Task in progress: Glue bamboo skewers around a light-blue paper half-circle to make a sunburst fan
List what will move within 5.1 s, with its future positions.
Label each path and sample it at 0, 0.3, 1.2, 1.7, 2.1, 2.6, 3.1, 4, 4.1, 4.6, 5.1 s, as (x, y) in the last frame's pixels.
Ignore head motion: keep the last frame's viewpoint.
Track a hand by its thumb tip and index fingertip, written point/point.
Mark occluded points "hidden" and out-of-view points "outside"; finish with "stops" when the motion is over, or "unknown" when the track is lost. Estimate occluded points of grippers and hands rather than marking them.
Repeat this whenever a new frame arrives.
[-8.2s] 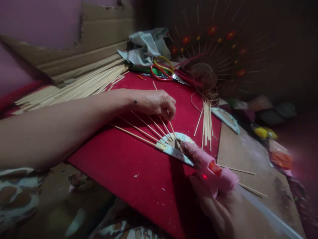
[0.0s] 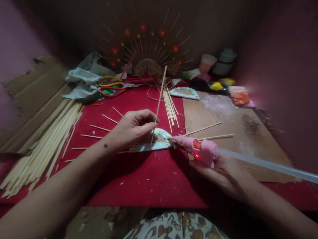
pink hot glue gun: (198, 149) (197, 149) (201, 149) (217, 155) (263, 159) (250, 137) (260, 143) stops
bamboo skewer: (159, 104) (160, 105) (160, 104) (158, 99) (156, 96) (156, 101) (182, 112) (197, 119) (195, 122) (192, 128) (191, 127)
left hand: (158, 125)/(157, 126) (158, 127)/(158, 128) (158, 126)/(157, 127) (159, 124)/(158, 123) (161, 121)/(159, 119) (162, 123)/(160, 121) (181, 129)/(179, 128) (157, 122)/(159, 120) (157, 123)/(159, 122) (161, 128)/(162, 128) (163, 129)/(163, 130)
right hand: (190, 164)/(177, 140) (190, 164)/(177, 140) (189, 160)/(178, 138) (200, 164)/(190, 139) (230, 175)/(224, 144) (256, 151)/(256, 134) (191, 135)/(174, 134) (185, 127)/(183, 131) (184, 129)/(182, 133) (181, 133)/(182, 138) (180, 132)/(180, 139)

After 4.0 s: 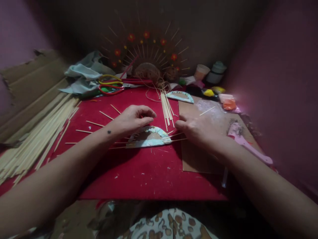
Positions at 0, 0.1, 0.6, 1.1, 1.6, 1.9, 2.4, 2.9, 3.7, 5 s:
bamboo skewer: (191, 120) (190, 123) (186, 128) (185, 128) (184, 128) (184, 128) (183, 128) stops
left hand: (155, 120)/(156, 119) (155, 121)/(156, 121) (158, 126)/(158, 126) (160, 127)/(160, 128) (161, 148)/(162, 129) (159, 145)/(161, 130) (159, 143)/(161, 130) (159, 144)/(162, 128) stops
right hand: (180, 127)/(178, 131) (179, 128)/(177, 132) (176, 132)/(177, 137) (175, 131)/(175, 138) (175, 131)/(173, 138) (175, 130)/(171, 135) (174, 130)/(172, 137) (170, 131)/(171, 137) stops

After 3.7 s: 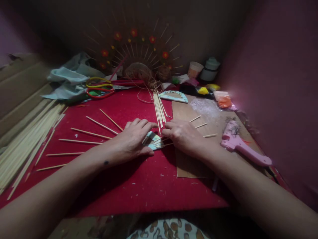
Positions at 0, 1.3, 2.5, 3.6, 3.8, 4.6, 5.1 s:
left hand: (153, 150)/(156, 130) (152, 150)/(156, 129) (151, 150)/(154, 130) (155, 151)/(156, 131) (155, 151)/(155, 131) (145, 125)/(147, 126) (159, 126)/(157, 128)
right hand: (163, 134)/(163, 138) (162, 136)/(164, 140) (172, 139)/(159, 128) (169, 146)/(152, 126) (172, 144)/(154, 124) (184, 115)/(178, 112) (184, 115)/(182, 120)

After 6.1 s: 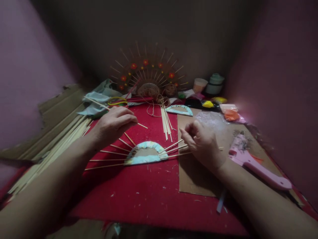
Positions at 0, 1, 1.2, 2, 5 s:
pink hot glue gun: (249, 161) (249, 161) (249, 161) (249, 161) (196, 145)
bamboo skewer: (116, 112) (131, 115) (138, 128) (165, 124) (144, 123)
left hand: (135, 123)/(138, 124) (135, 135)/(138, 138) (134, 136)/(139, 138) (149, 148)/(160, 143) (146, 138)/(143, 144)
right hand: (183, 130)/(186, 136) (181, 132)/(185, 137) (181, 131)/(182, 134) (173, 138)/(170, 134) (194, 158)/(184, 141)

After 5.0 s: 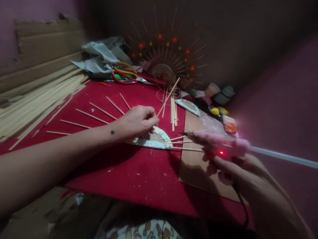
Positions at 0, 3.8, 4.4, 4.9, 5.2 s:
pink hot glue gun: (221, 145) (236, 163) (235, 153) stops
bamboo skewer: (163, 106) (186, 114) (194, 127) (188, 129) (186, 131)
left hand: (159, 122)/(154, 127) (166, 127)/(165, 131) (163, 123)/(165, 126) (161, 133)/(162, 134) (162, 135)/(164, 136)
right hand: (211, 156)/(202, 137) (237, 164)/(238, 156) (187, 127)/(182, 135) (188, 133)/(184, 139) (186, 133)/(183, 140)

